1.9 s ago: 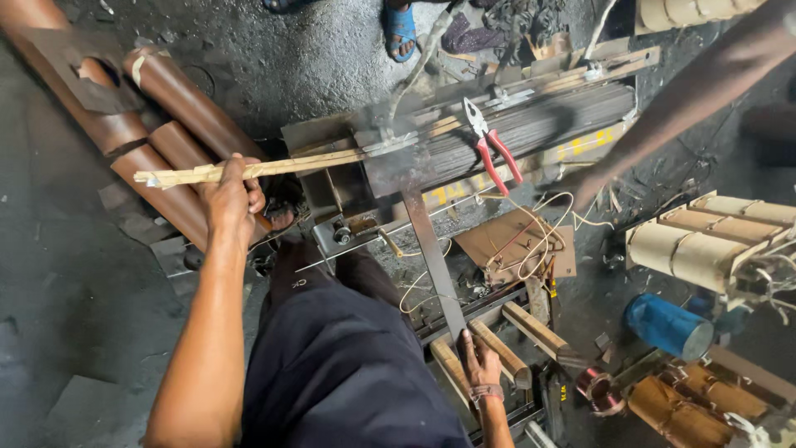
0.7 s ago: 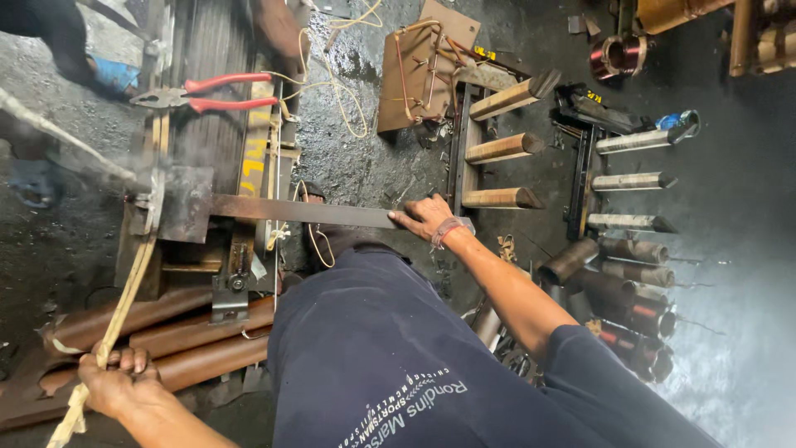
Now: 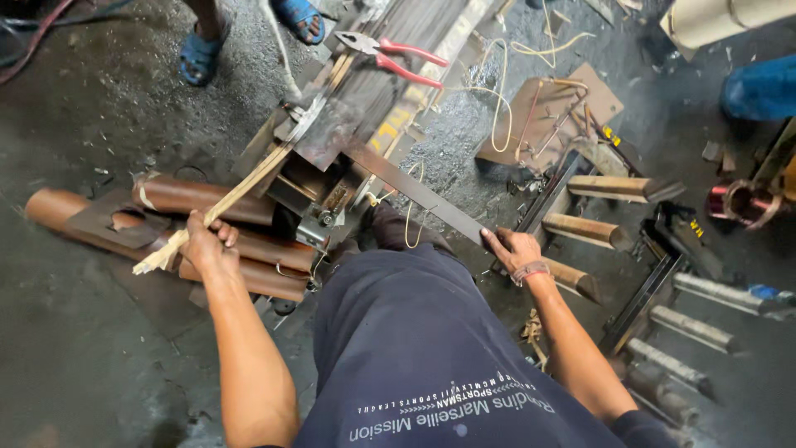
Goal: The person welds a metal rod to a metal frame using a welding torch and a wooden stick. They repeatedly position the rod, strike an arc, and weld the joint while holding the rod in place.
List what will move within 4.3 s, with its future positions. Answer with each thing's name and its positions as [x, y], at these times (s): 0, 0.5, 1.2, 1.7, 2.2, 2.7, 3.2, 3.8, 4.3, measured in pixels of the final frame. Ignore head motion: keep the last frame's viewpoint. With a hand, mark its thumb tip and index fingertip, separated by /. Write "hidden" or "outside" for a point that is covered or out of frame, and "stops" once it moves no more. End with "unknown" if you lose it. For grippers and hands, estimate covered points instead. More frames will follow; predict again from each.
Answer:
left hand: [189, 202]/[202, 206] [193, 201]/[204, 204] [198, 199]/[214, 199] [193, 214]/[222, 216] [219, 252]/[247, 252] [304, 294]/[308, 305] [299, 220]/[246, 225] [350, 267]/[338, 281] [340, 326]/[341, 321]
right hand: [485, 233]/[499, 245] [487, 232]/[500, 242] [493, 230]/[506, 240] [497, 253]/[515, 239] [485, 260]/[505, 230] [488, 253]/[511, 217] [491, 228]/[518, 188] [515, 222]/[540, 207] [487, 177]/[499, 164]

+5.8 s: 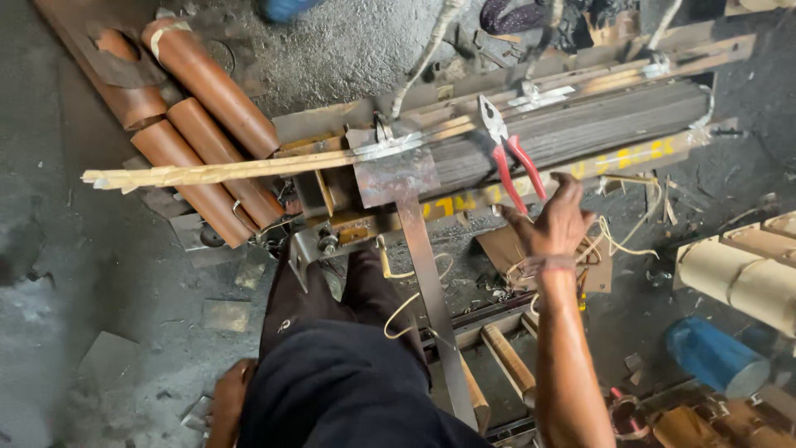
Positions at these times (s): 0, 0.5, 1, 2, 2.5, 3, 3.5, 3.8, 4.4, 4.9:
red-handled pliers: [507, 149] [507, 149] [526, 129] [513, 242] [536, 267] [472, 253] [453, 222] [442, 211] [417, 192] [401, 185]
left hand: [260, 355]/[262, 351] [273, 361]/[271, 356] [279, 360]/[277, 354] [272, 351]/[271, 347] [411, 380]/[403, 375] [447, 386]/[453, 361] [468, 368]/[473, 365] [473, 370]/[476, 365] stops
right hand: [500, 211]/[555, 174] [504, 201]/[548, 164] [539, 181]/[582, 148] [529, 302]/[504, 285] [509, 322]/[498, 285] [466, 310]/[451, 289] [465, 281]/[448, 269] [461, 272]/[443, 261] [442, 239]/[423, 240] [436, 226]/[423, 237]

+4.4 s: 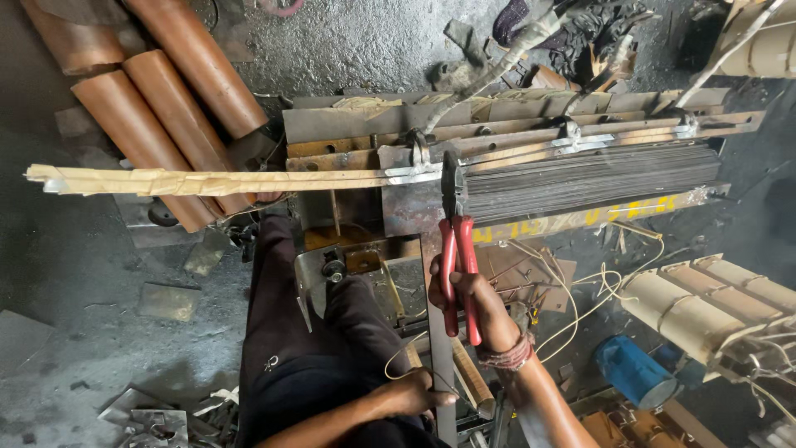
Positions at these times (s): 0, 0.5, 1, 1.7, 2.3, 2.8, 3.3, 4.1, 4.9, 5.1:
red-handled pliers: [456, 236] [443, 226] [506, 215] [459, 228] [485, 220] [470, 224] [467, 234] [448, 230] [518, 244] [536, 299]
long tan paper-wrapped rod: [211, 182] [211, 182] [211, 182] [211, 182] [211, 182] [211, 182] [211, 182] [240, 156] [267, 137] [274, 131]
left hand: [453, 399]/[448, 394] [456, 398]/[451, 396] [460, 394]/[458, 390] [460, 391]/[460, 381] [458, 382]/[458, 376] [453, 378]/[455, 368] [300, 337]/[315, 340] [227, 147]/[207, 127] [255, 124]/[238, 108] [261, 115]/[251, 104]
right hand: [459, 278]/[434, 272] [454, 262]/[434, 269] [483, 246]/[457, 266] [464, 256]/[444, 264] [483, 247]/[459, 258] [480, 245]/[455, 263] [472, 269]/[439, 276] [455, 250]/[426, 260] [530, 281]/[507, 255] [543, 331]/[524, 288]

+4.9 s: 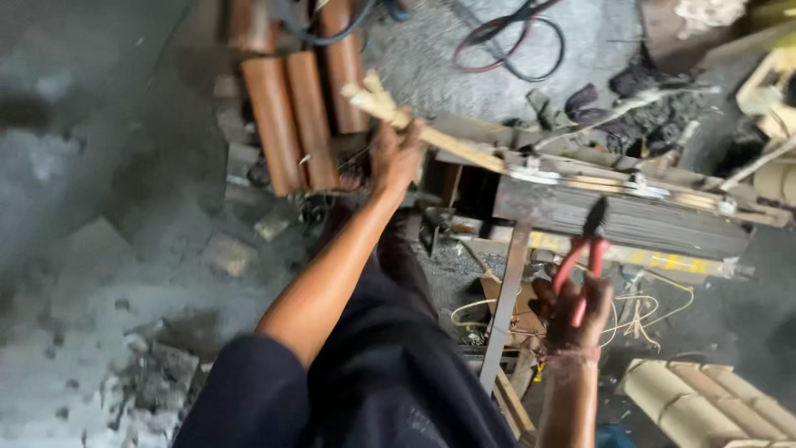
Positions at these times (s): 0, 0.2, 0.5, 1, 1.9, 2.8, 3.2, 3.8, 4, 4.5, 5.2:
red-handled pliers: [586, 253] [595, 292] [609, 325] [596, 324] [567, 342] [542, 230] [532, 233] [563, 272] [551, 245] [550, 221] [517, 324]
left hand: [420, 120]/[408, 108] [426, 116]/[416, 108] [431, 106]/[418, 99] [436, 91]/[418, 84] [424, 103]/[416, 98] [414, 92]/[402, 87] [411, 93]/[402, 88] [398, 84]/[384, 79] [397, 91]/[384, 84] [398, 88]/[387, 84] [392, 102]/[388, 84]
right hand: [594, 277]/[571, 263] [600, 312]/[583, 287] [620, 349]/[596, 316] [612, 339]/[590, 313] [566, 370]/[540, 333] [550, 235]/[519, 234] [537, 240]/[511, 241] [548, 287]/[527, 283] [536, 259]/[523, 268] [540, 233]/[526, 251] [502, 347]/[487, 339]

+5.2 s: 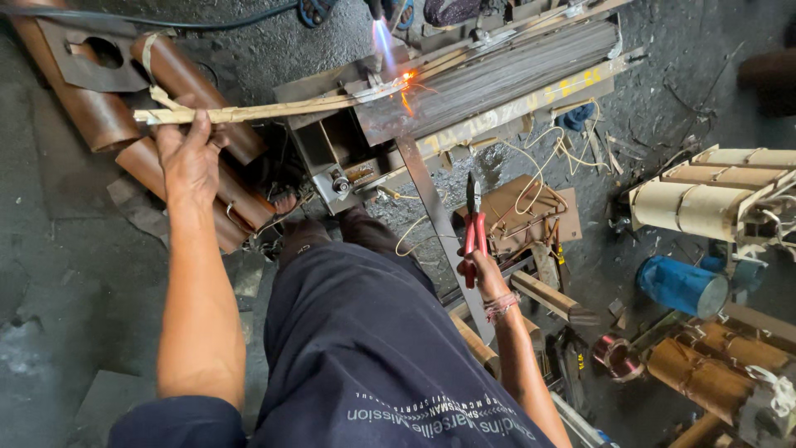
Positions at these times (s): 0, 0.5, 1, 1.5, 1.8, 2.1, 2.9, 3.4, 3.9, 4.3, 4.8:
red-handled pliers: [474, 227] [483, 202] [480, 185] [483, 202] [483, 204] [479, 198] [473, 185] [465, 179] [459, 150] [455, 151] [454, 162]
left hand: [203, 103]/[190, 89] [208, 103]/[199, 94] [200, 94]/[196, 103] [202, 95]/[196, 98] [201, 98]/[198, 101] [198, 97]/[190, 101] [199, 100]/[194, 103] [196, 98]/[194, 101] [192, 94]/[192, 104] [194, 92]/[216, 121] [200, 96]/[216, 118]
right hand: [472, 254]/[459, 257] [480, 235]/[496, 224] [477, 220]/[498, 207] [479, 235]/[505, 222] [480, 238]/[507, 232] [474, 233]/[500, 229] [469, 219]/[491, 223] [465, 201]/[478, 197] [450, 163]/[442, 172] [441, 173]/[439, 180] [443, 186]/[442, 193]

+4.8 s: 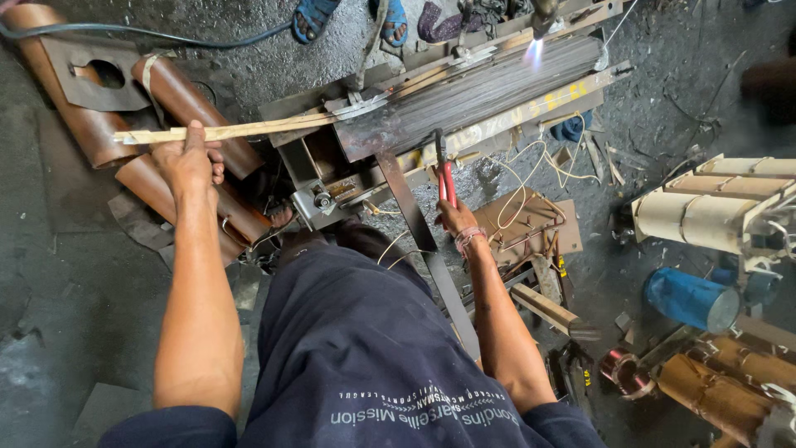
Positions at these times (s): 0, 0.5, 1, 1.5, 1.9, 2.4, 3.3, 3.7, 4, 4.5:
red-handled pliers: [445, 173] [441, 178] [441, 177] [418, 152] [421, 165] stops
right hand: [435, 196]/[435, 204] [435, 197]/[434, 202] [435, 196]/[433, 196] [423, 181]/[433, 177] [422, 188]/[419, 195] [426, 196]/[424, 214] [421, 200]/[416, 218] [419, 203]/[414, 219] [421, 203]/[416, 222] [421, 193]/[422, 208]

